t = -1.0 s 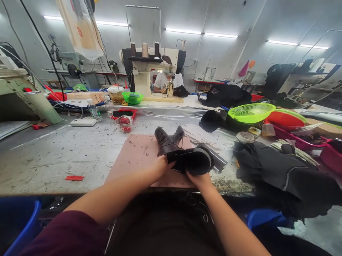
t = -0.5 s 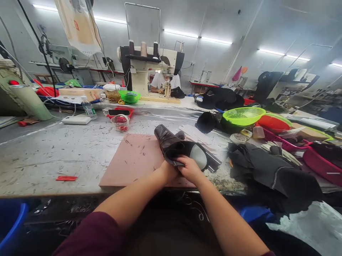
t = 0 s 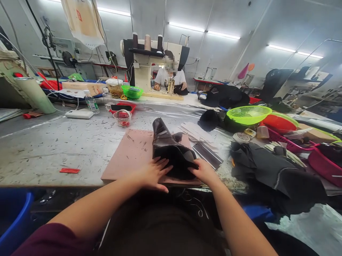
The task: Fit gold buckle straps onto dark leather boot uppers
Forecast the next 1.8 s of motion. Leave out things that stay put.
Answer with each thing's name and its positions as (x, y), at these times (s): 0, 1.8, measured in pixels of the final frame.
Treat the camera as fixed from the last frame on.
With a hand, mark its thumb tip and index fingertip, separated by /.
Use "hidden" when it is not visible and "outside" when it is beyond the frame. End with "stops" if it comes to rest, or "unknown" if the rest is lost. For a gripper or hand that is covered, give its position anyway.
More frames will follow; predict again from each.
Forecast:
left hand: (168, 193)/(172, 167) (158, 192)/(161, 186)
right hand: (189, 168)/(188, 168) (181, 160)/(181, 155)

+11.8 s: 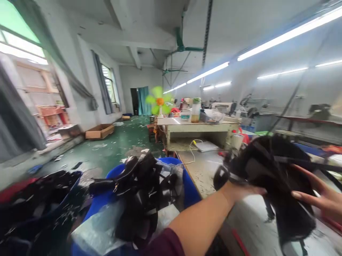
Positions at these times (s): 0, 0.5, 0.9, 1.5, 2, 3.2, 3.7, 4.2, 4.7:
bunch of black leather boot uppers: (273, 178) (255, 191) (242, 200) stops
bunch of black leather boot uppers: (142, 191) (142, 188) (142, 185) (145, 174) (240, 137) (260, 176) stops
black strapped boot upper with grey lining: hidden hidden hidden hidden hidden (153, 189) (159, 166) (253, 138) hidden
left hand: (268, 197)/(260, 179) (152, 180)/(148, 164) (137, 181)/(132, 166) (146, 186)/(146, 168) (249, 166)/(239, 136) (146, 192)/(148, 183) (154, 170)/(154, 158) (250, 145)/(244, 120) unknown

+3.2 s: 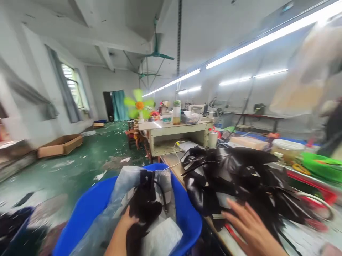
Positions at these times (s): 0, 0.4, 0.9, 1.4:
black strapped boot upper with grey lining: (143, 206) (150, 179) (236, 136) hidden
left hand: (135, 213)/(136, 200) (145, 185)/(143, 170) (235, 143)/(227, 120) outside
right hand: (233, 228)/(221, 214) (226, 230)/(217, 208) outside unknown

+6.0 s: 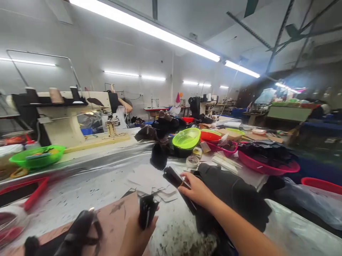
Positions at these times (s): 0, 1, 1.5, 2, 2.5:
bundle of black zipper strips: hidden (164, 211) (159, 196) (144, 189) (130, 185)
bundle of black zipper strips: (178, 185) (163, 239) (161, 227) (157, 228) (160, 226)
right hand: (182, 186)/(181, 174) (165, 250)/(163, 234) (164, 248)/(164, 234) (166, 252)/(165, 239) (158, 240)/(164, 210)

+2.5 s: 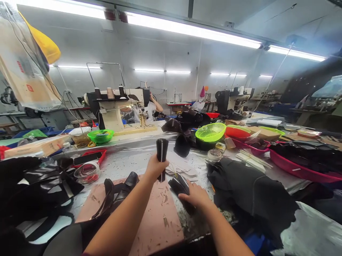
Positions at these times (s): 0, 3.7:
black strapped boot upper with grey lining: (104, 212) (96, 230)
bundle of black zipper strips: (162, 158) (193, 195)
bundle of black zipper strips: (182, 191) (178, 206)
left hand: (167, 163)/(166, 162) (116, 245)/(125, 236)
right hand: (181, 196)/(186, 181) (162, 189)/(163, 176)

